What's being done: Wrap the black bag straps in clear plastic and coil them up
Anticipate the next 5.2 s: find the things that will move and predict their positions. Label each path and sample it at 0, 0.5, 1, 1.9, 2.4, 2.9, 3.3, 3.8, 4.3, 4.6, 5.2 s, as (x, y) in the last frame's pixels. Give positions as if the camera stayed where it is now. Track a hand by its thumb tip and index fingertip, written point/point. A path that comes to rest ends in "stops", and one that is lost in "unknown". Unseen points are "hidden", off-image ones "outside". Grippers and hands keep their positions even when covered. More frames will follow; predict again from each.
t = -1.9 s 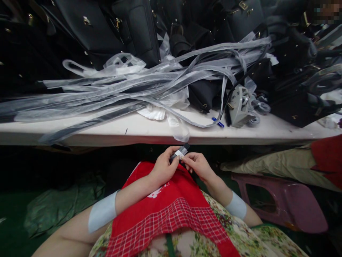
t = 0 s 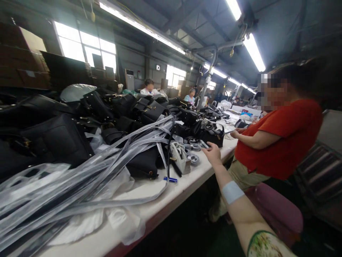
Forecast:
plastic-wrapped black strap: (96, 204) (96, 204) (96, 204) (81, 212) (120, 255) outside outside outside outside outside outside
right hand: (204, 146)/(208, 143) (165, 217)/(166, 216) (144, 255)/outside (148, 256)/outside (172, 199)/(161, 206) (181, 191)/(175, 195) (207, 228)/(207, 223) (188, 250)/(190, 253) outside outside outside

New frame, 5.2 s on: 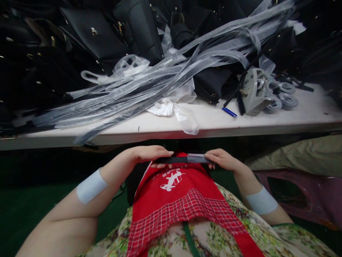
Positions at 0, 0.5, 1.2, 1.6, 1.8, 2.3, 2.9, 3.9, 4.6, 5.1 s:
plastic-wrapped black strap: (188, 158) (195, 134) (216, 144) (213, 139) (209, 133) (216, 138) (212, 137) (194, 107) (208, 127) (191, 123)
left hand: (176, 155)/(169, 169) (186, 123)/(191, 126) (207, 149)/(202, 150) (220, 134)/(216, 147) (212, 120)/(212, 128) (219, 143)/(214, 151) (212, 143)/(207, 147) (185, 92)/(201, 97) (202, 131)/(188, 134) (189, 105)/(194, 122)
right hand: (204, 156)/(206, 165) (191, 156)/(189, 161) (227, 146)/(218, 158) (209, 143)/(207, 134) (201, 143)/(196, 150) (223, 130)/(220, 132) (218, 139)/(213, 139) (215, 139)/(207, 138) (230, 122)/(228, 133) (206, 136)/(203, 136)

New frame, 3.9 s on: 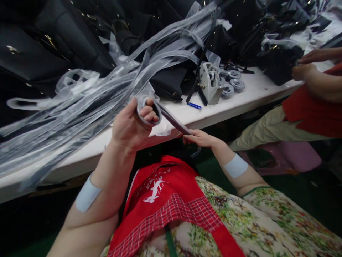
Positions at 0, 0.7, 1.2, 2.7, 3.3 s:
plastic-wrapped black strap: (152, 111) (173, 126) (157, 127) (165, 130) (169, 145)
left hand: (135, 99)/(148, 102) (169, 132)/(158, 139) (147, 110)/(155, 127) (155, 116)/(168, 122) (165, 125)/(167, 133)
right hand: (184, 136)/(178, 136) (191, 117)/(193, 127) (177, 134)/(176, 135) (170, 127)/(164, 138) (171, 142)/(174, 151)

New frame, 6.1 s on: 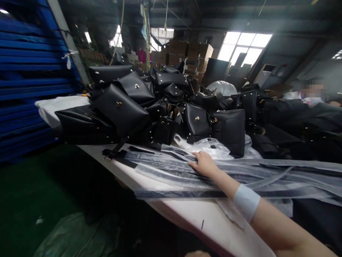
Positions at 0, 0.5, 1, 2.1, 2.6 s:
white paper strip: hidden hidden (193, 154) (200, 149) outside
right hand: (190, 163)/(193, 155) (198, 162)/(198, 165) (203, 162)/(200, 162) (199, 147)/(197, 147) outside/(264, 245)

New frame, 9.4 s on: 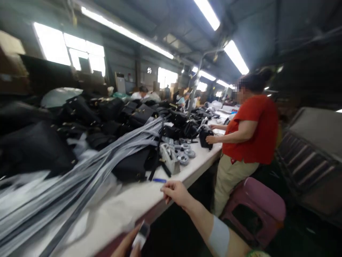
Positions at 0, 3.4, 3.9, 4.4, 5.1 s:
plastic-wrapped black strap: (141, 236) (123, 254) (173, 193) hidden hidden
plastic-wrapped black strap: (94, 189) (94, 189) (94, 189) (94, 189) (135, 245)
white paper strip: (139, 241) (119, 250) hidden hidden hidden
left hand: (148, 226)/(146, 216) (118, 241)/(129, 237) unknown
right hand: (162, 187)/(164, 191) (131, 254)/(130, 239) (174, 189)/(174, 191) (152, 201)/(155, 203) (142, 198)/(133, 202)

